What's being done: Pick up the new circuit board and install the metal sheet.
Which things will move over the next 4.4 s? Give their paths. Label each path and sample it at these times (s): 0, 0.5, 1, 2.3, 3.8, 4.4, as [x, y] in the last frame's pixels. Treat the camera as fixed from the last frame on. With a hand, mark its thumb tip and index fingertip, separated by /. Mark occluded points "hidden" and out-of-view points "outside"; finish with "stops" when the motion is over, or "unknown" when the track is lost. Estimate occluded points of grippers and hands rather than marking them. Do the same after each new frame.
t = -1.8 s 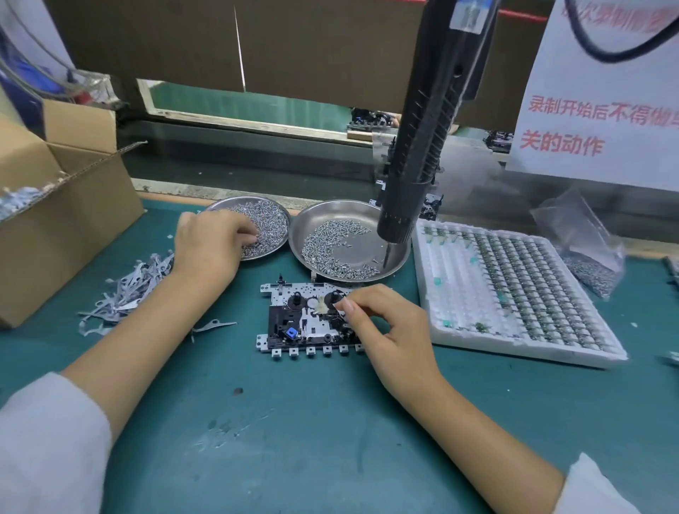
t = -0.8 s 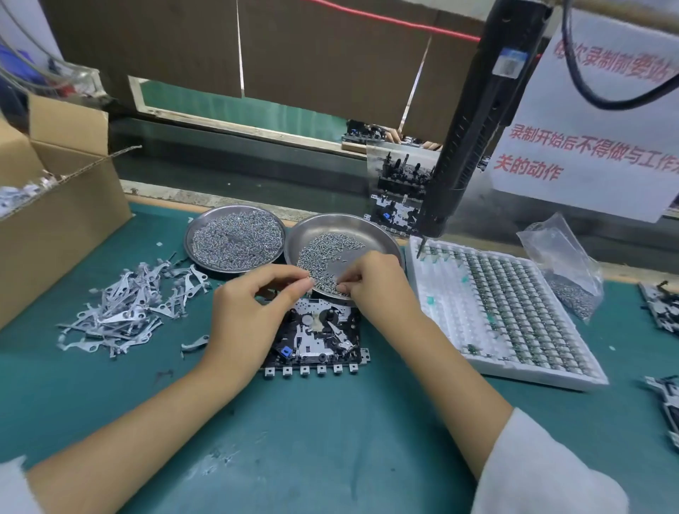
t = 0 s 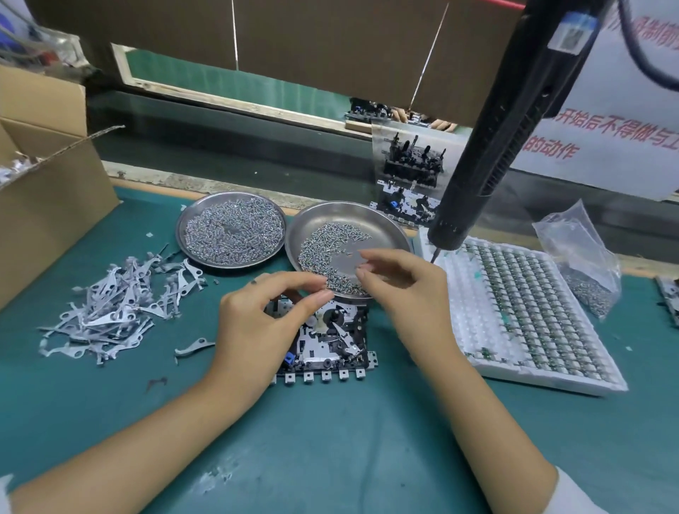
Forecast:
small silver and green component: hidden hidden hidden hidden [531, 327] [344, 295]
right hand: [357, 274]/[357, 254] [335, 292]/[336, 264] [336, 296]/[331, 273] [336, 300]/[332, 275] [500, 324]/[486, 326] [352, 301]/[348, 288]

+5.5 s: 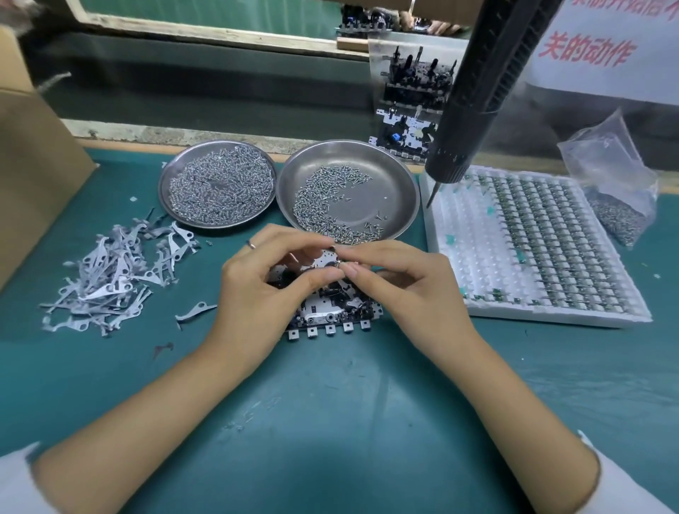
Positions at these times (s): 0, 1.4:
small silver and green component: [339, 263] [310, 314]
left hand: [342, 267]/[341, 243] [311, 324]/[323, 281]
right hand: [344, 268]/[335, 246] [319, 316]/[313, 307]

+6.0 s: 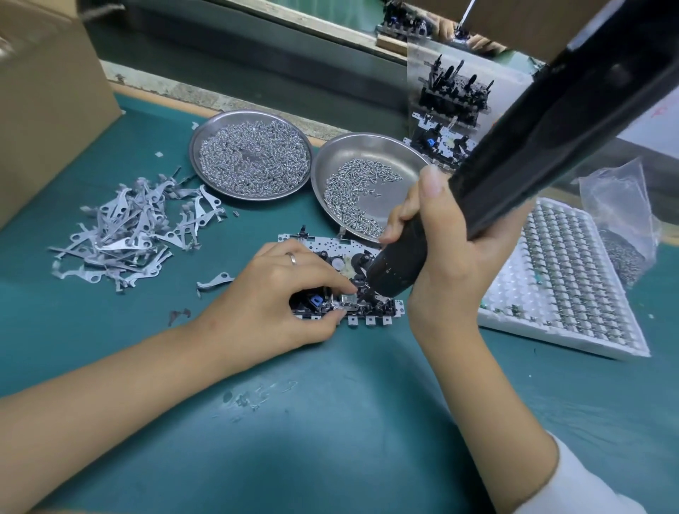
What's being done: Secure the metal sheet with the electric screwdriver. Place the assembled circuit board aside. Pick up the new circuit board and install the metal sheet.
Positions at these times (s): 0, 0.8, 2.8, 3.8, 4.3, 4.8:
black and silver circuit board: [342, 280] [384, 366] outside hidden hidden hidden
black and silver circuit board: [440, 142] [440, 142] [465, 120] [337, 285] stops
black electric screwdriver: [525, 143] outside stops
gray metal sheet lever: [215, 282] hidden hidden [218, 277] [364, 278] [351, 287]
left hand: [344, 312]/[355, 291] [292, 215]/[315, 202] [431, 114]/[436, 103] [234, 272]/[217, 271] [364, 289]/[364, 274] [356, 296]/[357, 280]
right hand: [412, 166]/[462, 167] [331, 425]/[333, 399] [428, 259]/[436, 213] [352, 318]/[349, 270] [381, 284]/[372, 264] [368, 292]/[358, 276]

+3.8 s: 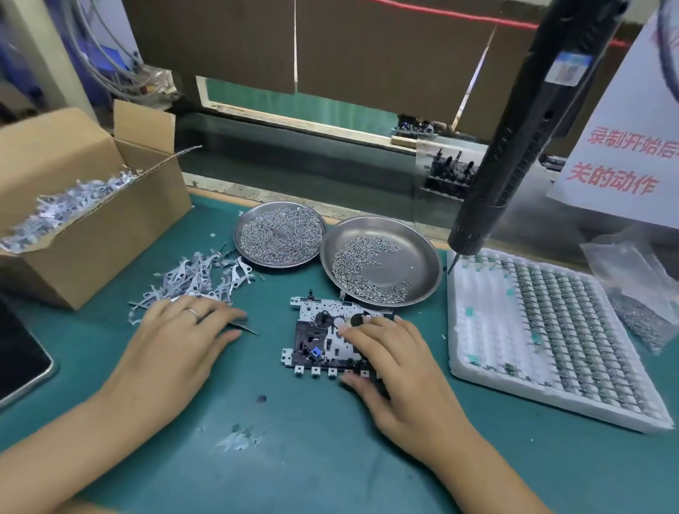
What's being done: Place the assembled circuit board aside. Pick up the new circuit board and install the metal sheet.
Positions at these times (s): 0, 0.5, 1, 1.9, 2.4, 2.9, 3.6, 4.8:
gray metal sheet lever: [240, 326] [354, 331] [345, 339] [343, 354] [359, 343] [367, 341] stops
left hand: [249, 321]/[241, 323] [352, 339]/[353, 327] [343, 344]/[345, 331] [340, 350]/[344, 330] [338, 353]/[345, 330] [302, 266]/[308, 258] [270, 243]/[291, 233] [288, 232]/[294, 227]
right hand: [345, 366]/[344, 324] [370, 337]/[361, 319] [362, 344]/[352, 329] [355, 355]/[354, 351] [367, 338]/[361, 337] [384, 325]/[376, 326] [379, 328]/[371, 331] [377, 327]/[369, 333]

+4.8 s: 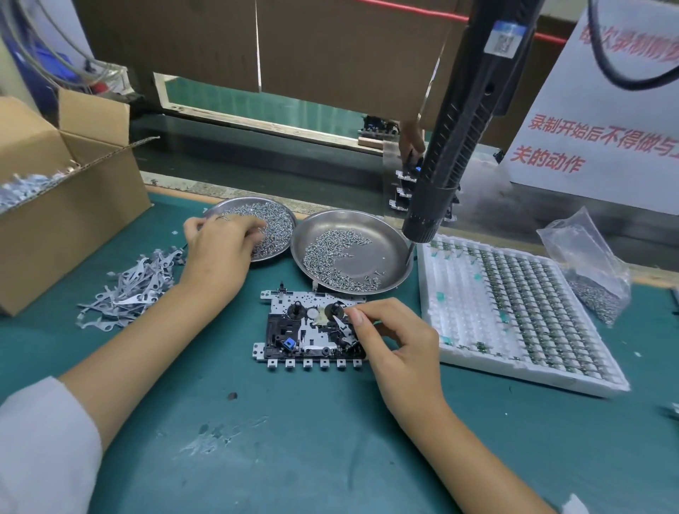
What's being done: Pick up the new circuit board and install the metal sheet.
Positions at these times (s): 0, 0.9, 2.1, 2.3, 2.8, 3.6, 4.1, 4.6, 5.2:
small silver and green component: hidden hidden hidden hidden hidden hidden hidden [502, 311] [398, 296]
left hand: [257, 225]/[263, 221] [256, 229]/[257, 229] [301, 267]/[305, 259] [313, 275]/[314, 264] [331, 286]/[327, 264] [342, 296]/[345, 274] [325, 278]/[336, 262] [317, 269]/[321, 261] [332, 291]/[335, 272]
right hand: [352, 312]/[344, 319] [350, 314]/[344, 321] [333, 278]/[333, 271] [345, 269]/[347, 252] [337, 284]/[331, 279] [338, 293]/[331, 277] [442, 279]/[439, 272] [519, 319]/[487, 304] [400, 312]/[404, 307]

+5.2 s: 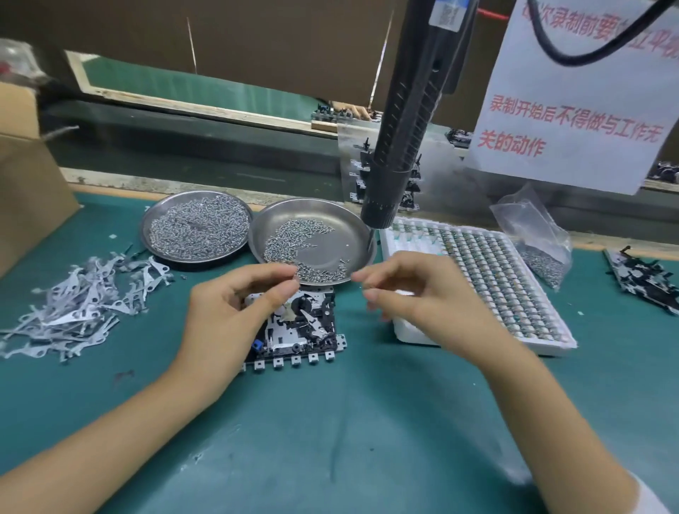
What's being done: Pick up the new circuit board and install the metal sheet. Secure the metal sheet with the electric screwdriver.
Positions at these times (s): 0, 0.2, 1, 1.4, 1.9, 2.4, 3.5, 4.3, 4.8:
black electric screwdriver: [414, 106] [414, 106] [414, 106] [414, 106] [414, 106] [414, 106] [375, 111] [320, 147] [320, 151]
small silver and green component: [363, 284] [314, 284] [313, 291] [303, 302] [278, 336] [274, 337] [281, 341] stops
left hand: [295, 285]/[296, 266] [301, 291]/[304, 273] [310, 295]/[314, 282] [309, 305]/[306, 272] [239, 286]/[252, 281] [274, 344]/[281, 318] [285, 351]/[292, 329] [284, 350]/[284, 333] [283, 350]/[285, 333]
right hand: [367, 300]/[370, 295] [324, 293]/[320, 279] [317, 292]/[311, 278] [309, 310]/[302, 295] [285, 343]/[278, 335] [283, 347]/[276, 340] [344, 125]/[386, 89] [289, 205]/[321, 200] [285, 211]/[320, 206]

